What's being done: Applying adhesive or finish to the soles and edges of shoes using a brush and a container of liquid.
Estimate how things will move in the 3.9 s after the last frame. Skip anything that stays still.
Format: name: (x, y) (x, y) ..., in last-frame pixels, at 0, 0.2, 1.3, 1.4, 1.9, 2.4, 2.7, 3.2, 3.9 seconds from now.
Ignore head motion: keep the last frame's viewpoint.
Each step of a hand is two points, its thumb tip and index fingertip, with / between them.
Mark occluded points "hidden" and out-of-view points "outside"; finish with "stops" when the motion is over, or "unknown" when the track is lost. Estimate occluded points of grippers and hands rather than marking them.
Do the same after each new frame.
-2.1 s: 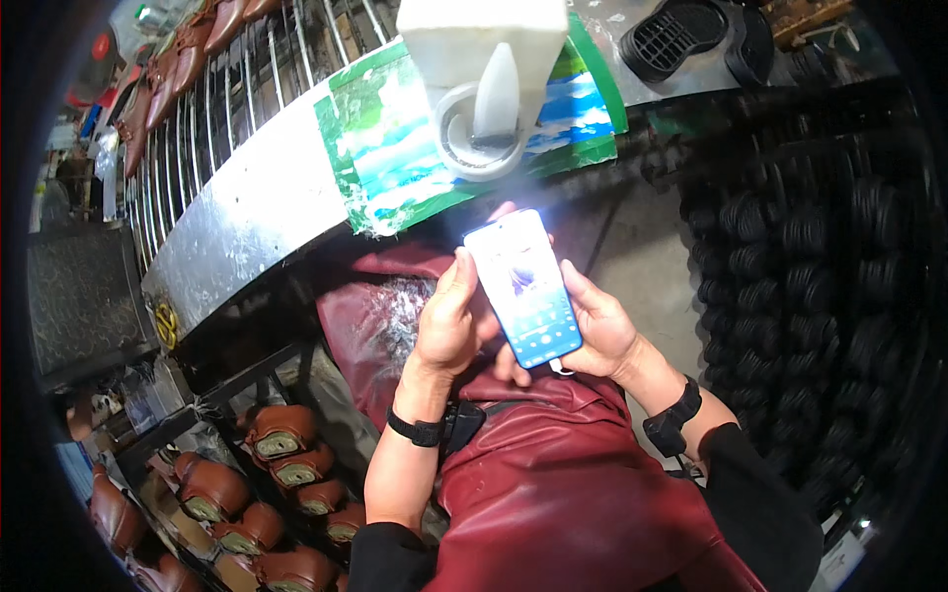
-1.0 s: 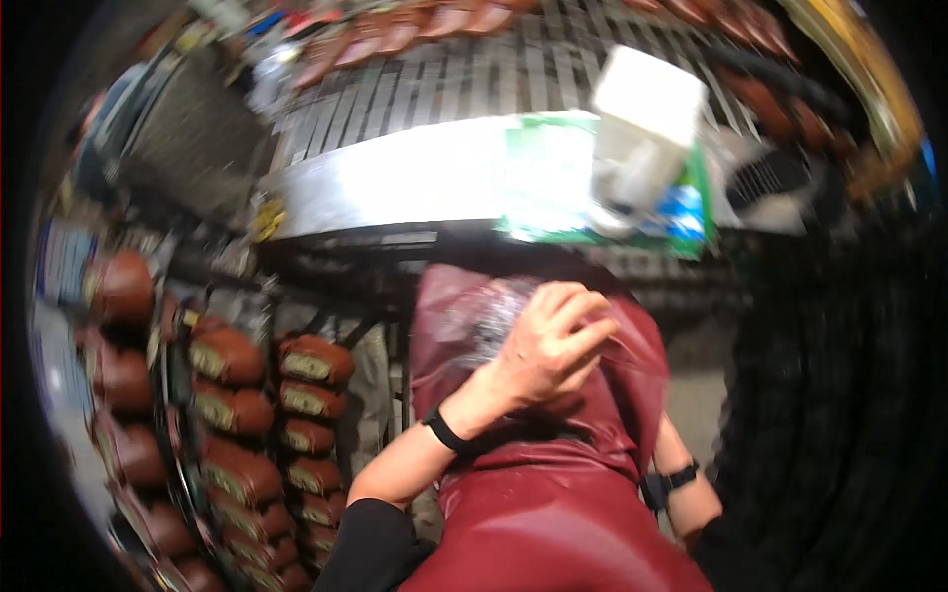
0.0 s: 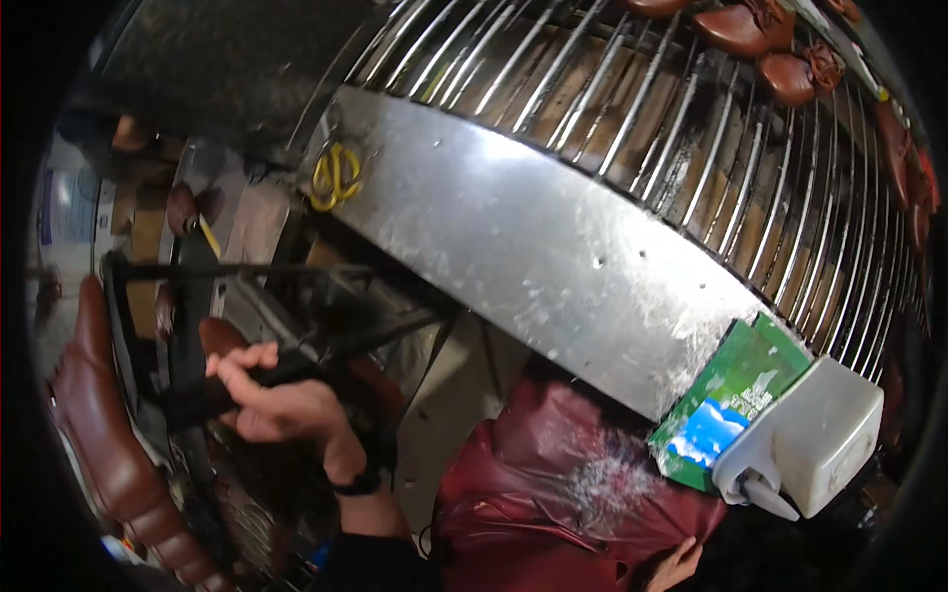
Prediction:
white-handled brush: (767, 496) (767, 496) (767, 496) (767, 494) (750, 492) (742, 504) (737, 494) (678, 480) (675, 491)
brown leather shoe: hidden hidden (398, 307) (389, 312) (437, 383) (488, 372) (589, 482) (575, 439) (585, 444)
left hand: (223, 358)/(226, 348) (206, 335)/(221, 326) (369, 293)/(346, 297) (358, 285)/(359, 292) (417, 384)/(411, 359) (505, 424)/(502, 374) (594, 510)/(600, 511) (577, 448)/(588, 452) (589, 448)/(601, 448)
right hand: (690, 539)/(690, 540) (650, 562)/(649, 568) (771, 493)/(803, 490) (770, 477)/(798, 475) (744, 482)/(745, 479) (737, 493)/(746, 490) (749, 494)/(740, 486) (680, 481)/(674, 473) (678, 493)/(672, 485)

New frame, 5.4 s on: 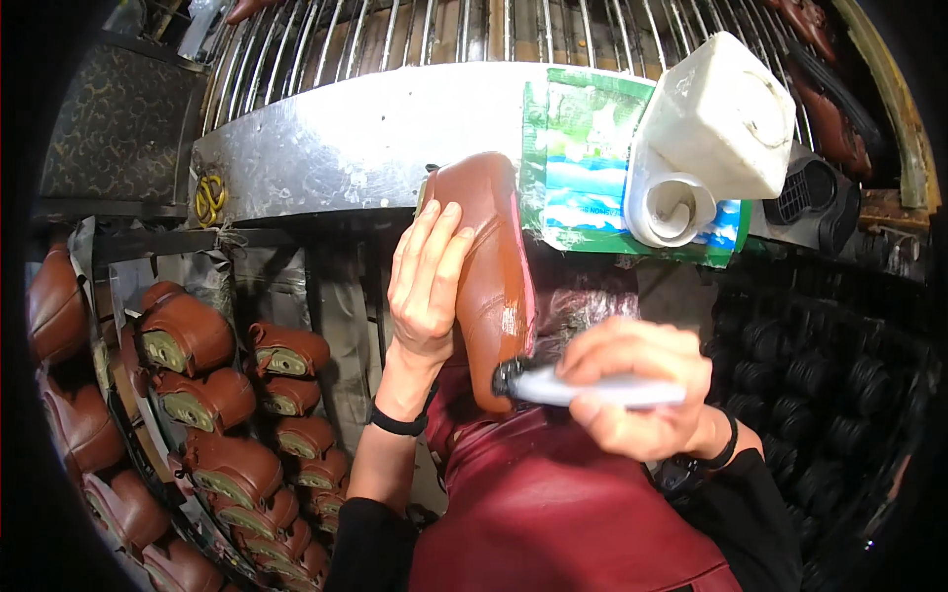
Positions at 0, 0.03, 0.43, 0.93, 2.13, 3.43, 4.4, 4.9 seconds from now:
white-handled brush: (585, 388) (583, 400) (632, 322) (658, 268) (677, 229) (702, 289) (687, 219) (706, 239)
brown leather shoe: (486, 274) (485, 274) (497, 263) (488, 197) (504, 295) (488, 215) (423, 6) (423, 6)
brown leather shoe: (289, 351) (289, 351) (289, 351) (289, 351) (289, 351) (289, 351) (289, 351) (378, 343)
left hand: (464, 259)/(464, 227) (463, 258)/(464, 225) (460, 246)/(473, 196) (470, 207)/(465, 129) (467, 326)/(472, 254) (439, 216)/(476, 192) (344, 256)/(315, 256) (340, 349)/(349, 333)
right hand: (578, 394)/(577, 372) (575, 415)/(575, 389) (641, 325)/(633, 307) (652, 313)/(651, 245) (714, 200)/(694, 208) (700, 315)/(688, 271) (735, 227)/(706, 207) (701, 231)/(703, 223)

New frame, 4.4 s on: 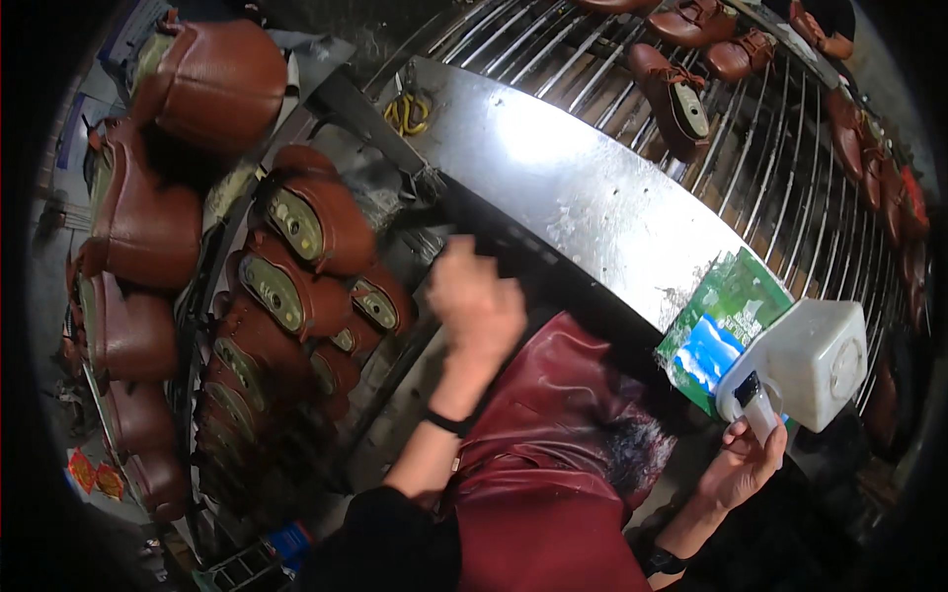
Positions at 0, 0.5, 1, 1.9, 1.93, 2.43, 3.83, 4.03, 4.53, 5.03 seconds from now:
white-handled brush: (757, 410) (756, 429) (747, 422) (694, 355) (690, 369) (639, 507) (747, 420) (752, 421) (701, 459) (666, 514)
brown leather shoe: (379, 300) (469, 355) (633, 363) (623, 352) (623, 353) (629, 365) (644, 365) (652, 389) (652, 397) (634, 371)
left hand: (500, 271)/(476, 253) (432, 336)/(443, 326) (593, 337)/(607, 308) (594, 345)/(610, 334) (595, 345)/(610, 333) (611, 341)/(632, 317) (591, 368)/(596, 320) (595, 390)/(602, 342) (605, 380)/(623, 347) (613, 342)/(629, 323)
right hand: (782, 432)/(772, 408) (757, 422)/(760, 417) (755, 419)/(742, 414) (704, 350)/(693, 349) (697, 364)/(686, 362) (618, 515)/(634, 499) (749, 411)/(747, 411) (777, 425)/(758, 417) (716, 460)/(705, 460) (654, 513)/(668, 506)

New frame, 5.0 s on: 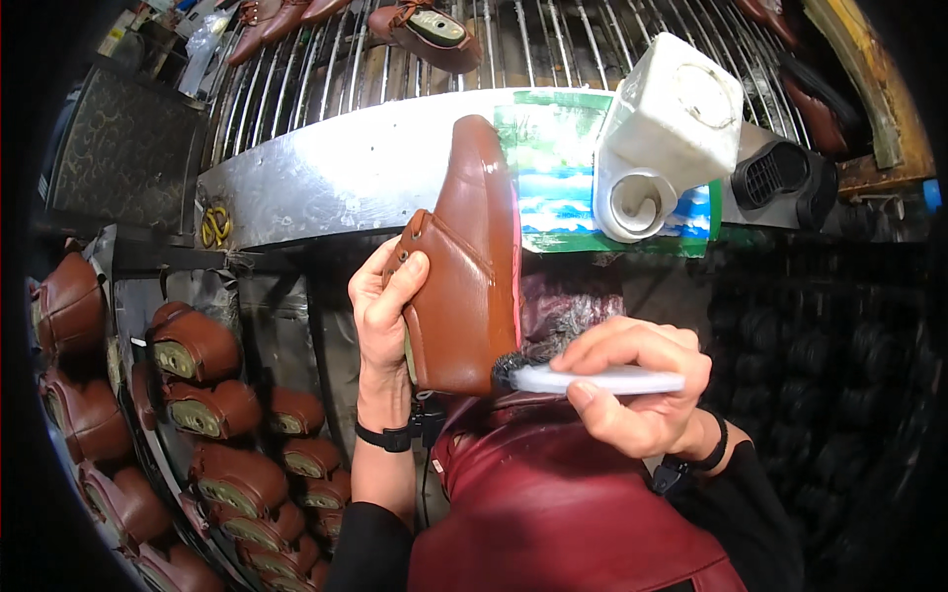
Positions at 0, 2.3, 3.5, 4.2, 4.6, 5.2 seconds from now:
white-handled brush: (585, 379) (709, 251) (547, 242) (546, 230) (546, 400) (599, 333)
brown leather shoe: (465, 266) (407, 38) stops
brown leather shoe: (295, 411) (303, 397) (459, 244) (454, 246) (466, 257) (471, 224)
left hand: (420, 257)/(434, 232) (295, 399)/(274, 396) (443, 279)/(441, 267) (453, 268)/(448, 248) (449, 261)/(448, 234) (444, 236)/(450, 188)
right hand: (569, 387)/(580, 370) (721, 251)/(710, 244) (556, 233)/(546, 234) (553, 220)/(546, 223) (534, 420)/(531, 398) (588, 357)/(586, 322)

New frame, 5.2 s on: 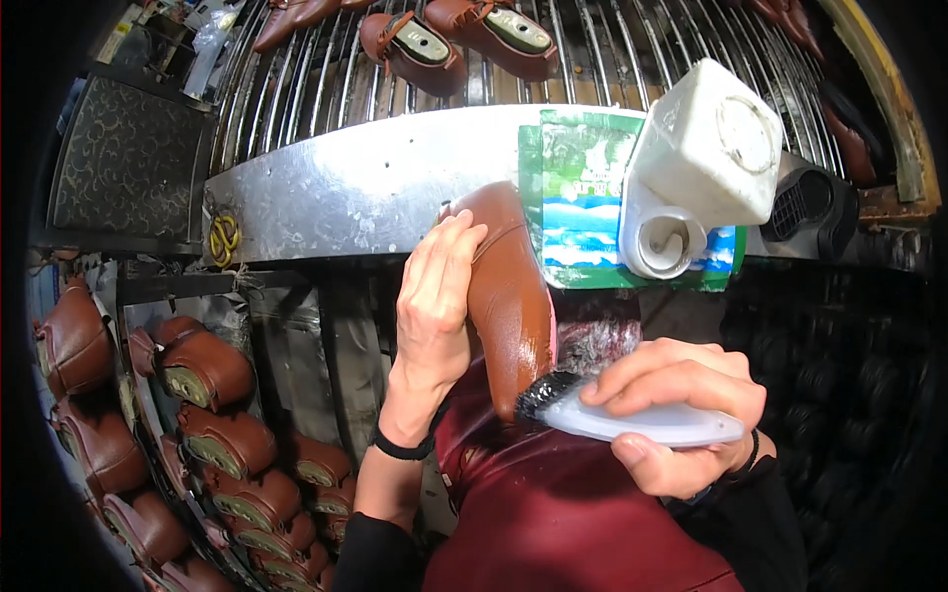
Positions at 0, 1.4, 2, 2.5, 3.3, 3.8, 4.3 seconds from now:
white-handled brush: (625, 416) (670, 247) (603, 458) (621, 455) (605, 252) (656, 225) (672, 244)
brown leather shoe: (504, 296) (511, 329) (498, 311) (476, 289) (411, 194) (373, 59) (388, 64)
left hand: (467, 274)/(476, 226) (476, 361)/(476, 295) (456, 321)/(470, 270) (423, 287)/(459, 263) (361, 180)/(350, 152) (379, 44)/(318, 52) (312, 444)/(308, 447)
right hand: (612, 438)/(614, 403) (704, 222)/(680, 233) (586, 462)/(595, 444) (611, 474)/(616, 447) (640, 235)/(611, 239) (707, 215)/(682, 210) (716, 239)/(696, 225)

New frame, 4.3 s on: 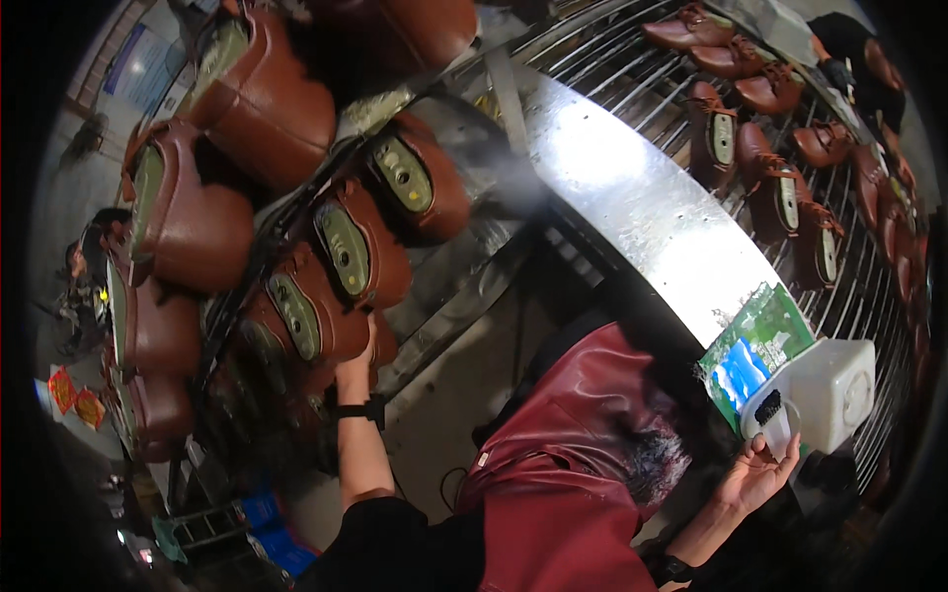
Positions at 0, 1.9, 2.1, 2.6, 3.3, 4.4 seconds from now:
white-handled brush: (773, 423) (763, 445) (764, 445) (734, 392) (723, 420) (798, 447)
brown leather shoe: (360, 249) (693, 345) (672, 365) (667, 357) (680, 363) (736, 346)
left hand: (378, 317)/(367, 314) (685, 357)/(701, 294) (658, 350)/(671, 337) (643, 360)/(659, 354) (663, 357)/(684, 347) (720, 329)/(755, 294)
right hand: (797, 439)/(792, 424) (762, 438)/(765, 438) (765, 438)/(767, 435) (746, 389)/(738, 385) (731, 420)/(725, 416) (787, 469)/(800, 443)

